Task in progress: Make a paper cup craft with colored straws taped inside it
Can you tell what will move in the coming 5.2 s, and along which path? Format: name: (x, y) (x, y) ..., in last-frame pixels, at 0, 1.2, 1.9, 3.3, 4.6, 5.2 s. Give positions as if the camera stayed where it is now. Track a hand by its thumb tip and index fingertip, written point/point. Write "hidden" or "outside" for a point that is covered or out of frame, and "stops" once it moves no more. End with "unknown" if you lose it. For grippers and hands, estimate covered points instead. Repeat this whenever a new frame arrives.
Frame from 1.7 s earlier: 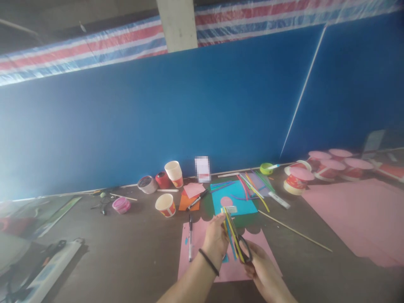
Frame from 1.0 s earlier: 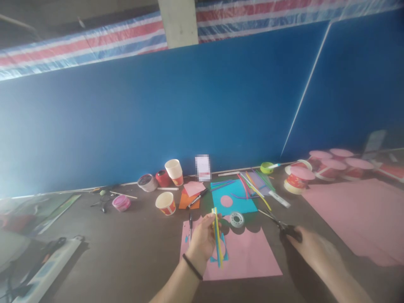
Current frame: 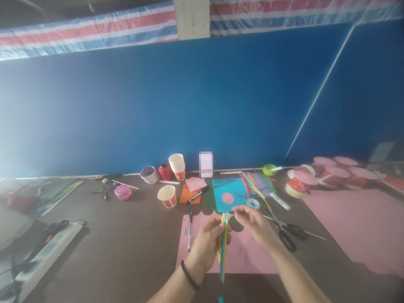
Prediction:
bundle of yellow and blue strips: (223, 246) (225, 239) (224, 232) (223, 236) (225, 249) (223, 239)
left hand: (226, 223)/(226, 223) (230, 237)/(235, 236) (228, 245)/(231, 244) (220, 221)/(224, 218) (217, 220)/(220, 227) (221, 224)/(227, 221)
right hand: (238, 213)/(235, 208) (225, 211)/(222, 219) (221, 216)/(220, 221) (219, 226)/(223, 228) (222, 227)/(227, 239) (219, 229)/(227, 238)

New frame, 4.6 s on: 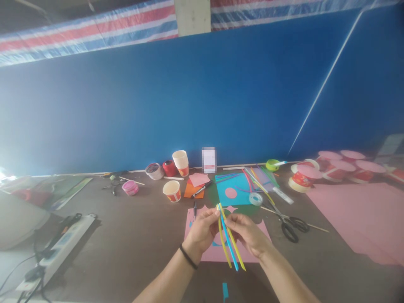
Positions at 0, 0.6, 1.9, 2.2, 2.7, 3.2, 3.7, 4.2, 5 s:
bundle of yellow and blue strips: (228, 237) (227, 229) (227, 240) (227, 240) (225, 238) (224, 238) (221, 240) stops
left hand: (220, 211)/(224, 218) (224, 215)/(230, 212) (226, 217)/(229, 226) (226, 218)/(228, 224) (226, 218)/(227, 224) (225, 218)/(226, 225) (225, 224)/(227, 221) (226, 217)/(226, 224) (225, 217)/(231, 226)
right hand: (225, 218)/(230, 229) (222, 220)/(230, 228) (226, 214)/(224, 216) (227, 214)/(224, 216) (227, 214)/(226, 219) (227, 215)/(227, 220) (229, 215)/(231, 222) (228, 213)/(229, 222) (227, 214)/(227, 218)

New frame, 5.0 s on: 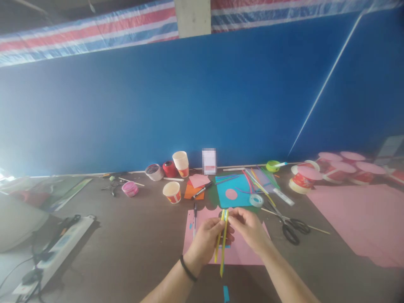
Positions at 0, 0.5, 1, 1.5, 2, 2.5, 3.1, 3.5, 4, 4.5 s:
bundle of yellow and blue strips: (222, 241) (220, 238) (222, 235) (217, 232) (218, 234) (222, 236) (220, 241) (226, 245) (223, 254) (223, 260)
black-handled scissors: (287, 223) (287, 223) (290, 225) (233, 246) (229, 245) (229, 243) (288, 228) (290, 222) stops
left hand: (226, 219)/(232, 228) (224, 219)/(228, 224) (223, 219)/(226, 216) (216, 214)/(220, 216) (218, 216)/(223, 223) (226, 220)/(229, 228) (220, 221)/(226, 222) (232, 225)/(236, 231) (227, 232)/(230, 235) (227, 244)/(230, 246)
right hand: (228, 216)/(228, 220) (236, 216)/(234, 217) (299, 236)/(300, 238) (235, 249)/(236, 267) (234, 248)/(231, 266) (231, 245)/(235, 263) (297, 235)/(298, 237) (241, 224)/(244, 227) (235, 218)/(235, 227) (255, 205)/(253, 208)

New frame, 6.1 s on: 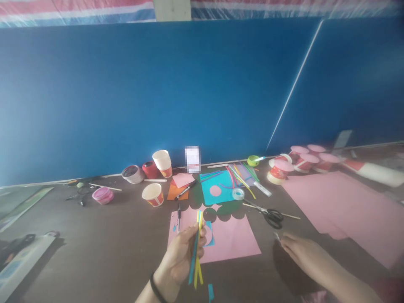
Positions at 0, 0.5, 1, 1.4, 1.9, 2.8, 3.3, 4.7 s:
bundle of yellow and blue strips: (197, 249) (200, 249) (210, 246) (209, 240) (208, 243) (207, 254) (205, 258) (207, 225)
left hand: (200, 224)/(202, 226) (203, 224)/(207, 225) (215, 226)/(219, 233) (216, 225)/(218, 232) (209, 223)/(216, 236) (211, 227)/(221, 235) (212, 232)/(219, 244) (207, 221)/(210, 232)
right hand: (289, 244)/(282, 249) (285, 238)/(286, 240) (220, 217)/(221, 220) (209, 214)/(210, 217) (211, 213)/(207, 219) (208, 224)/(206, 227) (209, 222)/(208, 226) (244, 201)/(236, 193)

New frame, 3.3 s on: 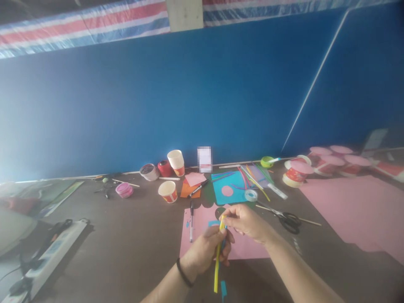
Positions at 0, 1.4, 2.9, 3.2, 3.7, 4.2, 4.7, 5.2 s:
bundle of yellow and blue strips: (219, 252) (220, 222) (212, 213) (211, 220) (210, 220) (208, 216) stops
roll of clear tape: (251, 195) (251, 195) (220, 228) (218, 232) (217, 233) (216, 231) (217, 232) (219, 235)
left hand: (225, 229)/(232, 241) (220, 217)/(223, 228) (211, 210)/(214, 216) stops
right hand: (222, 218)/(222, 222) (257, 201)/(249, 193) (228, 230)/(222, 220) (224, 236)/(220, 226) (227, 228)/(224, 233) (226, 240)/(221, 231) (225, 233)/(223, 233) (226, 235)/(225, 242)

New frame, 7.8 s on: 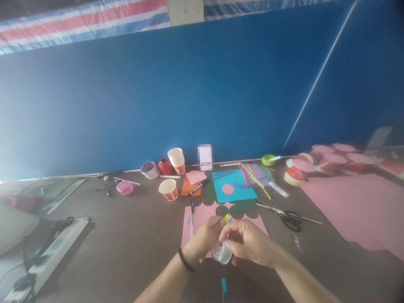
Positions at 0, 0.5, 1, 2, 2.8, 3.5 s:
bundle of yellow and blue strips: (224, 222) (205, 262) (211, 236) (213, 212) stops
roll of clear tape: (222, 251) (219, 252) (221, 238) (219, 238) (217, 237) (217, 241)
left hand: (229, 235)/(226, 232) (233, 240)/(235, 237) (223, 217)/(220, 226) (215, 210)/(214, 211) (213, 208)/(215, 217) (212, 213)/(213, 212)
right hand: (228, 242)/(221, 242) (231, 240)/(217, 242) (228, 241)/(229, 240) (230, 231)/(225, 238) (228, 233)/(223, 228) (227, 238)/(223, 238)

